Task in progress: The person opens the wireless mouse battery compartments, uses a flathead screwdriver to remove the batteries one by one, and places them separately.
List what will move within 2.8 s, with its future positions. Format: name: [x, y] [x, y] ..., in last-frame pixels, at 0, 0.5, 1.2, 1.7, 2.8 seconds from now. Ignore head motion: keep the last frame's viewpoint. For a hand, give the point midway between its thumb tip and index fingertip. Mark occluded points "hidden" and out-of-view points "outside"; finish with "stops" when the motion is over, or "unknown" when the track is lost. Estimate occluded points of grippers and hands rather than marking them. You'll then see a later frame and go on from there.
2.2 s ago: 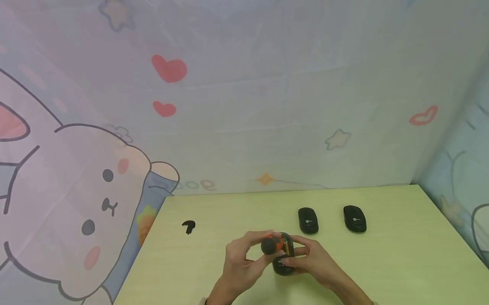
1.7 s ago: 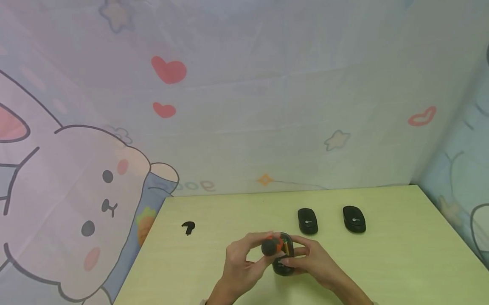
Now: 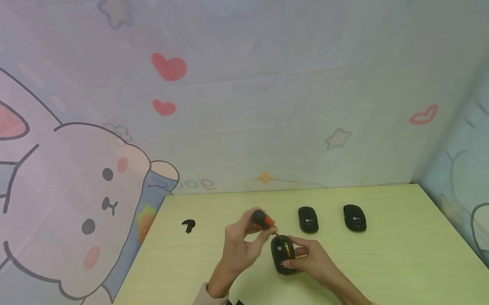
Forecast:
orange and black screwdriver: [270, 224] [263, 219] [264, 222] [272, 233] [280, 244]
left hand: [269, 218] [260, 207] [259, 213] [266, 226] [278, 236]

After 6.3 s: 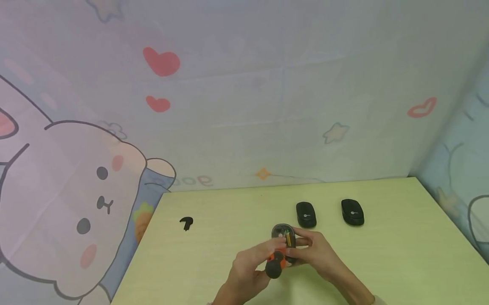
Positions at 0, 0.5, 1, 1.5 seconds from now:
orange and black screwdriver: [279, 257] [278, 254] [276, 243] [273, 232]
left hand: [280, 246] [278, 246] [277, 237] [268, 227]

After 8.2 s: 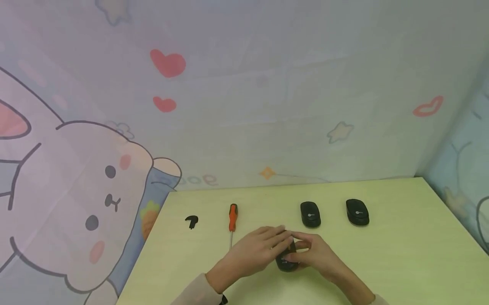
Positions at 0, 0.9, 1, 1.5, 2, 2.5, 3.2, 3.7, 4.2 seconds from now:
gold and green battery: hidden hidden hidden hidden [284, 243] [244, 234] [208, 237] [192, 241] [186, 243]
left hand: [281, 237] [279, 239] [279, 239] [283, 242] [279, 231] [242, 218] [210, 225] [195, 229] [190, 233]

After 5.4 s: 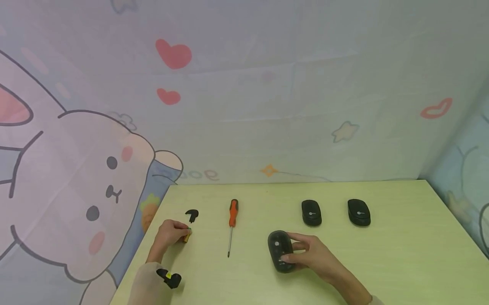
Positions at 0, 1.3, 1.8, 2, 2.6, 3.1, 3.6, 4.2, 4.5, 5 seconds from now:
black wireless mouse: [281, 252] [282, 243] [277, 228] [275, 225] [269, 214] [269, 211] stops
left hand: [191, 226] [233, 222] [260, 220] [263, 217] [260, 209] [260, 207] [259, 207] [259, 206] [258, 205] [263, 204]
right hand: [279, 239] [279, 233] [276, 219] [274, 215] [269, 208] [270, 205] [271, 205] [271, 206] [272, 205] [275, 204]

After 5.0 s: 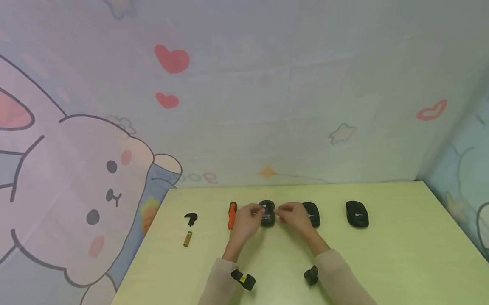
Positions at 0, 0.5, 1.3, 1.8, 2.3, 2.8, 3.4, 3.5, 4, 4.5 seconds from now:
black wireless mouse: [312, 213] [312, 213] [312, 213] [310, 214] [311, 215] [310, 215] [306, 210] [305, 210] [297, 228] [290, 236]
left hand: [262, 206] [274, 208] [288, 209] [298, 212] [303, 214] [303, 212] [300, 206] [299, 206] [292, 211] [285, 220]
right hand: [274, 207] [292, 208] [308, 211] [308, 214] [309, 214] [308, 213] [304, 206] [303, 206] [296, 212] [288, 220]

